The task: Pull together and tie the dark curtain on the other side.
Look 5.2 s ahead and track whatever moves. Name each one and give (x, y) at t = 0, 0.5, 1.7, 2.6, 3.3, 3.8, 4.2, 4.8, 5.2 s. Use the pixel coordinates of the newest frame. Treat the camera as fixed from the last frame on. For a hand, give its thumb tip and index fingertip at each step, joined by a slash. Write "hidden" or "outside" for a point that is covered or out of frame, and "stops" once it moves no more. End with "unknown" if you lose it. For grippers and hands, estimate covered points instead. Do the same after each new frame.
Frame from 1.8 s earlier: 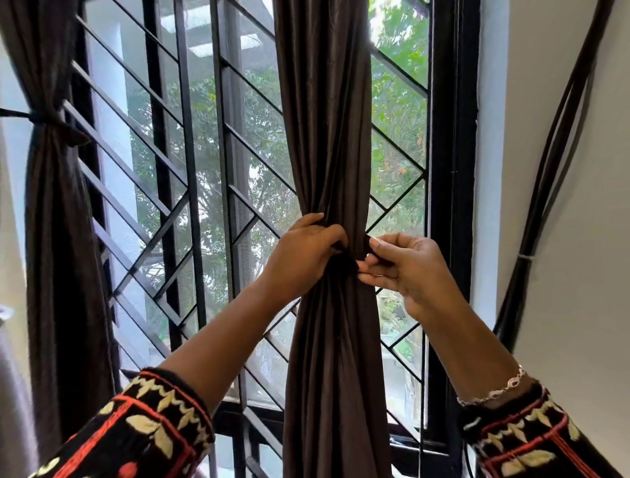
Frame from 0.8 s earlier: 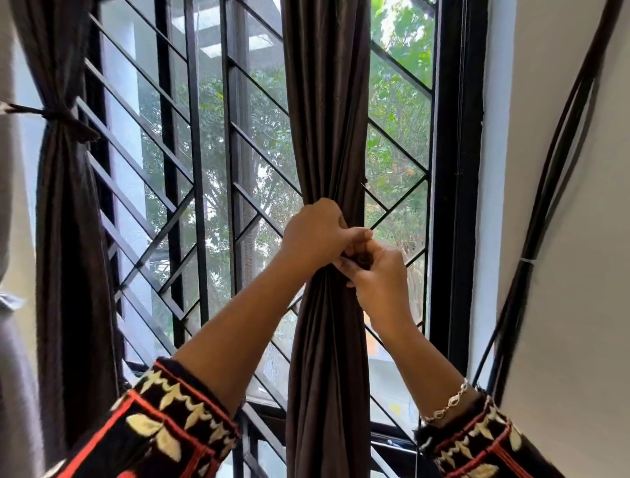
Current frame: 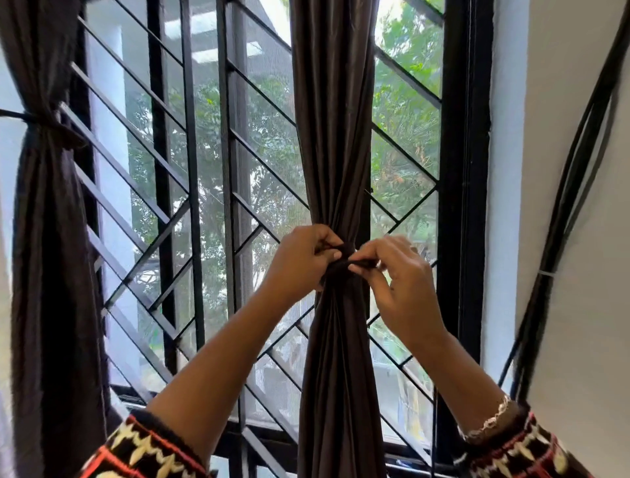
dark brown curtain: (339, 256) (333, 250) (325, 271) (334, 287) (337, 302) (338, 327) (336, 460) stops
dark fabric curtain tie: (343, 262) (331, 245) (326, 266) (334, 271) (337, 265) (337, 265) (337, 265) hidden hidden
left hand: (334, 252)/(341, 246) (325, 254)/(318, 245) (315, 271)/(311, 264) (325, 275)/(327, 271) (330, 312)/(326, 312) (331, 350)/(329, 350) (307, 460)/(297, 451) outside outside
right hand: (354, 260)/(353, 260) (329, 227)/(336, 223) (328, 279)/(329, 258) (339, 278)/(345, 275) (337, 309)/(342, 303) (340, 338)/(347, 324) (334, 451)/(361, 403) outside outside

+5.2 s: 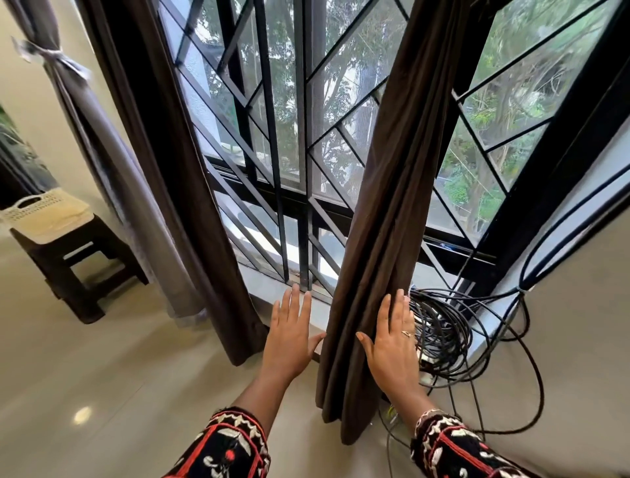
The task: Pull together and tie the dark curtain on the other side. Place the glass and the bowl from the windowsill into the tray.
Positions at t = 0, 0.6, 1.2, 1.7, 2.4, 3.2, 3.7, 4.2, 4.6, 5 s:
clear cut-glass tumbler: hidden hidden hidden hidden (276, 286) (276, 293) (267, 259) (257, 238) (205, 253) (117, 252)
left hand: (323, 334)/(303, 299) (229, 321)/(223, 293) (223, 294)/(217, 263) (256, 268)/(248, 244) (280, 294)/(269, 283) (278, 299)/(275, 293) (269, 267)/(269, 260) (258, 253)/(259, 235) (207, 271)/(207, 250) (118, 266)/(124, 250)
right hand: (363, 323)/(389, 298) (285, 352)/(299, 300) (258, 322)/(275, 279) (270, 294)/(288, 263) (279, 301)/(294, 290) (270, 300)/(283, 292) (257, 263)/(277, 257) (246, 244)/(267, 232) (191, 265)/(214, 246) (104, 262)/(132, 247)

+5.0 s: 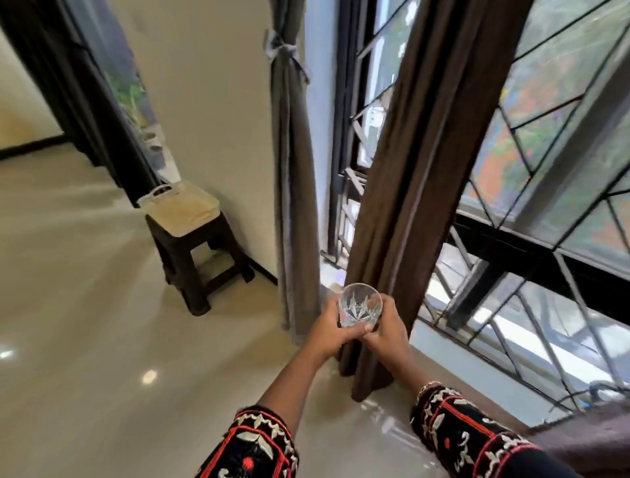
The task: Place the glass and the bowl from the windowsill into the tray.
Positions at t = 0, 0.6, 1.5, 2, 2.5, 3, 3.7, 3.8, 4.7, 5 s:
clear cut-glass tumbler: (359, 306) (207, 256) (171, 183) (162, 178) (159, 193) (166, 209) stops
left hand: (376, 333)/(356, 301) (211, 270)/(206, 248) (172, 186)/(167, 177) (162, 180)/(155, 176) (153, 188)/(150, 188) (159, 207)/(161, 207) (162, 204)/(156, 194) (163, 206)/(157, 194) (183, 217)/(180, 202) (183, 248)/(184, 228)
right hand: (352, 322)/(365, 298) (185, 265)/(213, 248) (155, 179)/(172, 177) (149, 181)/(160, 169) (154, 198)/(164, 185) (162, 211)/(172, 200) (167, 212)/(173, 194) (169, 215)/(176, 197) (193, 218)/(202, 198) (192, 247)/(207, 226)

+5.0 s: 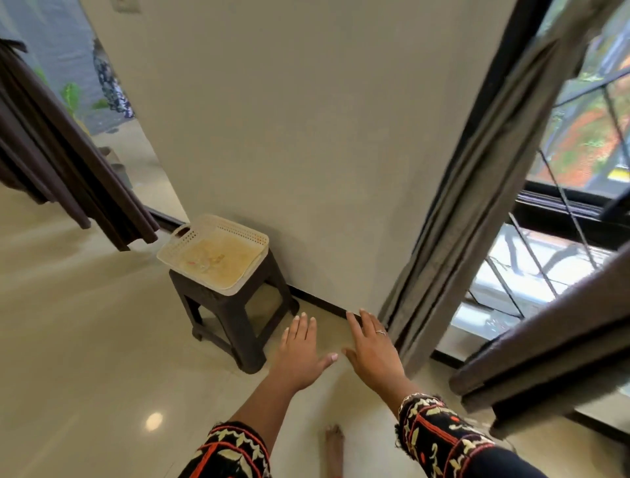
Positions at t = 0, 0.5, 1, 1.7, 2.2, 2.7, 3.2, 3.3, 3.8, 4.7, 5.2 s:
clear cut-glass tumbler: hidden hidden hidden hidden hidden (532, 320) (494, 325) (497, 325) (561, 347) outside outside
left hand: (336, 349)/(311, 311) (475, 442)/(445, 377) outside outside outside (559, 335)/(525, 325) (490, 323)/(481, 315) (494, 324)/(487, 317) (546, 347)/(535, 341) outside outside
right hand: (342, 342)/(350, 304) (480, 449)/(503, 402) outside outside outside (559, 353)/(556, 334) (494, 333)/(492, 319) (496, 334)/(493, 325) (574, 351)/(558, 341) outside outside

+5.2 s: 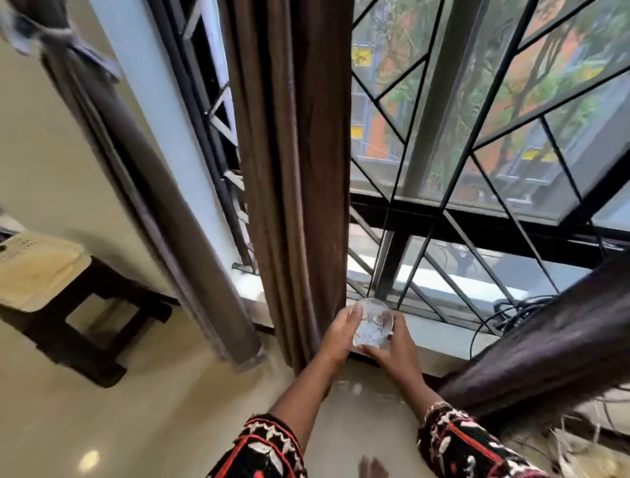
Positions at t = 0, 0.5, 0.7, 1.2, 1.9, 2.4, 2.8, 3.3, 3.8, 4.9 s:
clear cut-glass tumbler: (371, 323) (221, 400) (157, 396) (55, 315) (26, 247) (3, 233) (21, 250) (21, 261) (30, 263) (30, 263)
left hand: (369, 305)/(371, 313) (189, 392)/(215, 387) (118, 389)/(149, 382) (15, 318)/(37, 309) outside/(7, 243) outside outside/(6, 247) outside/(6, 253) outside (55, 272)/(55, 267)
right hand: (361, 347)/(379, 317) (197, 439)/(223, 390) (119, 440)/(157, 387) (31, 339)/(52, 303) (11, 258)/(7, 241) outside/(5, 225) (18, 257)/(23, 242) (24, 266)/(26, 252) (28, 257)/(25, 243) (69, 268)/(76, 248)

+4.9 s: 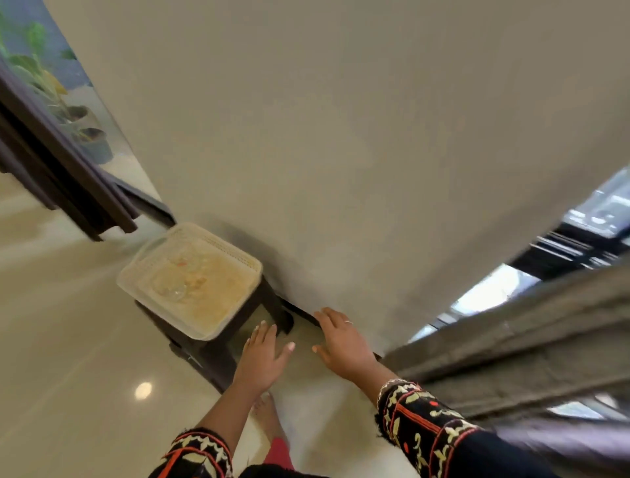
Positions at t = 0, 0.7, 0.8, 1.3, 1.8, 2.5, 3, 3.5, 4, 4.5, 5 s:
small lavender-white bowl: (475, 360) (475, 360) (475, 360) (475, 360) (475, 360) (469, 352) (488, 383) (573, 381) outside outside (334, 454)
left hand: (296, 343)/(279, 321) (514, 459)/(501, 424) (535, 476)/(516, 447) (611, 470)/(586, 438) (557, 390)/(543, 383) (457, 349)/(451, 342) (483, 377)/(476, 372) (576, 380)/(561, 367) outside outside (284, 451)/(296, 439)
right hand: (319, 345)/(318, 308) outside/(493, 438) outside/(512, 454) outside/(585, 434) (548, 420)/(551, 394) (477, 381)/(474, 359) (495, 399)/(493, 386) (585, 420)/(576, 388) outside outside (359, 473)/(359, 442)

